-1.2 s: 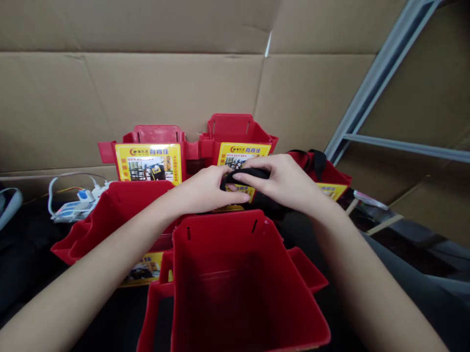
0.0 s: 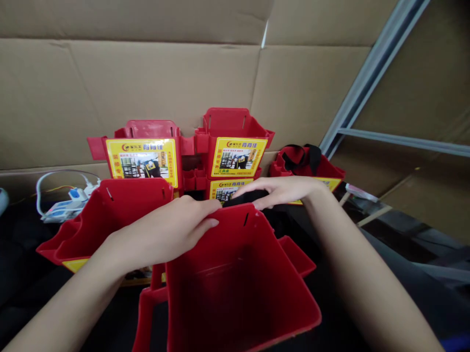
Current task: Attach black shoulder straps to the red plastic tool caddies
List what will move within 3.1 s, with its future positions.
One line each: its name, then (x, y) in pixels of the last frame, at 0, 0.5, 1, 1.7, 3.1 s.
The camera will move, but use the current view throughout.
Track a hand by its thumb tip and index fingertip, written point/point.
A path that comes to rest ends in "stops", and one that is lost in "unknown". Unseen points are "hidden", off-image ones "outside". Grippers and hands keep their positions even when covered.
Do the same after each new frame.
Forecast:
black shoulder strap with metal rings: (246, 198) (251, 199) (251, 198) (249, 199) (229, 250)
right hand: (250, 205)/(231, 198) (248, 210)/(242, 207) (249, 212)/(240, 210) (251, 218)/(242, 212) (245, 223)/(227, 215)

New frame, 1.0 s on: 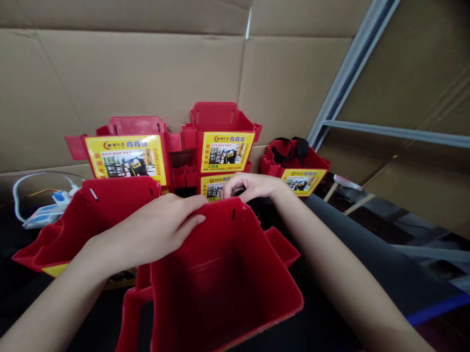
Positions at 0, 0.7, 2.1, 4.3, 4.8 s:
black shoulder strap with metal rings: (238, 192) (236, 193) (217, 244) (157, 248) (178, 245)
red plastic tool caddy: (219, 274) (220, 275) (232, 275) (229, 265) (227, 269)
right hand: (236, 206)/(228, 204) (237, 211)/(230, 206) (232, 217)/(215, 210) (255, 205)/(243, 206) (252, 174)/(248, 175)

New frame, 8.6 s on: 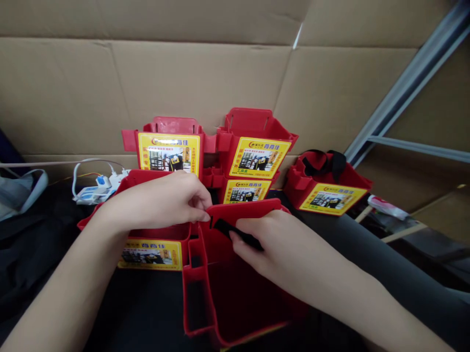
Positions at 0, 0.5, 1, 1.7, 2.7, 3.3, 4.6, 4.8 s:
black shoulder strap with metal rings: (239, 235) (232, 244) (231, 240) (219, 236) (218, 255) (209, 200) (234, 229) (235, 230)
red plastic tool caddy: (248, 279) (252, 282) (253, 284) (251, 284) (258, 277) (258, 277) (253, 294) (258, 301)
left hand: (206, 213)/(202, 221) (211, 215)/(207, 224) (211, 217)/(204, 226) (199, 221)/(199, 233) (187, 171)/(193, 169) (207, 180)/(205, 175) (214, 217)/(207, 224) (218, 218)/(207, 229)
right hand: (233, 231)/(239, 243) (228, 239)/(231, 251) (228, 238)/(237, 254) (223, 233)/(233, 247) (229, 203)/(205, 199) (217, 200)/(214, 200) (256, 197)/(250, 198) (258, 200)/(253, 200)

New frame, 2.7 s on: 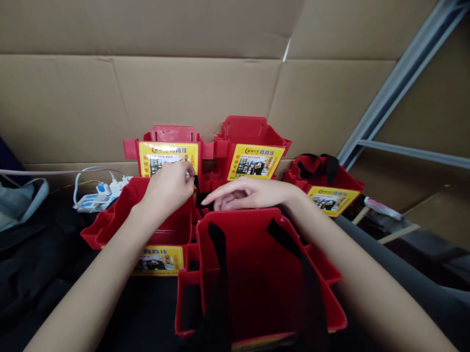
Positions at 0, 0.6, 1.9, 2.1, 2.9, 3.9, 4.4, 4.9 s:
black shoulder strap with metal rings: (218, 259) (208, 206) (234, 233) (234, 234) (230, 241) (237, 214) (229, 214) (223, 214)
red plastic tool caddy: (257, 280) (257, 280) (252, 296) (256, 302) (247, 304) (247, 287) stops
left hand: (187, 178)/(192, 175) (206, 187)/(204, 181) (214, 223)/(207, 229) (217, 223)/(207, 234) (202, 233)/(199, 237) (218, 132)/(224, 126) unknown
right hand: (227, 208)/(204, 205) (216, 205)/(213, 206) (254, 201)/(248, 202) (256, 204)/(251, 204) (273, 213)/(269, 216) (267, 197)/(251, 193) (264, 218)/(263, 216) (254, 210)/(257, 213)

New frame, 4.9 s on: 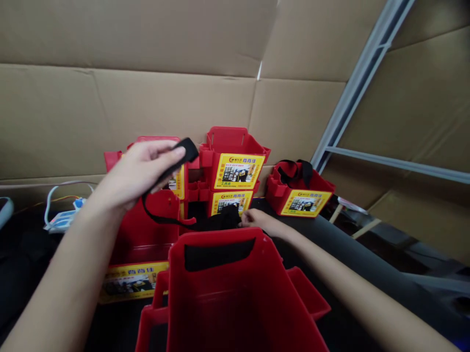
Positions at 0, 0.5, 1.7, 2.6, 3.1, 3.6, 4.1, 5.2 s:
black shoulder strap with metal rings: (209, 223) (242, 203) (232, 212) (269, 190) (221, 212) (220, 206) (220, 208) (223, 193)
left hand: (187, 149)/(186, 160) (194, 165)/(193, 167) (196, 169)/(187, 177) (204, 169)/(200, 164) (205, 179)/(208, 166) (218, 194)/(221, 195) (208, 193)/(208, 201) (223, 204)/(213, 203)
right hand: (240, 216)/(243, 219) (258, 149)/(260, 151) (248, 161)/(241, 160) (291, 140)/(293, 134) (215, 189)/(222, 182) (218, 183)/(220, 178) (221, 191)/(216, 188) (254, 159)/(256, 152)

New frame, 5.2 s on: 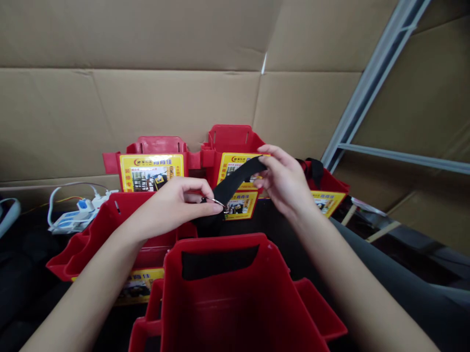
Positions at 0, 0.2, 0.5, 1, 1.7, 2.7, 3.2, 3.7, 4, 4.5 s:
black shoulder strap with metal rings: (224, 196) (223, 197) (222, 195) (222, 191) (219, 214) (234, 205) (224, 198) (222, 194) (224, 194) (222, 205)
left hand: (223, 207)/(212, 206) (219, 207)/(207, 207) (218, 207)/(205, 208) (221, 187)/(213, 196) (216, 187)/(216, 179) (237, 225)/(236, 188) (217, 212)/(222, 203) (215, 201)/(214, 194) (212, 201)/(214, 194) (213, 208)/(215, 207)
right hand: (258, 158)/(260, 151) (272, 155)/(274, 149) (268, 153)/(269, 150) (239, 174)/(231, 161) (218, 199)/(213, 185) (231, 177)/(225, 179) (248, 164)/(249, 160) (261, 150)/(261, 151) (250, 153)/(238, 146) (231, 181)/(207, 169)

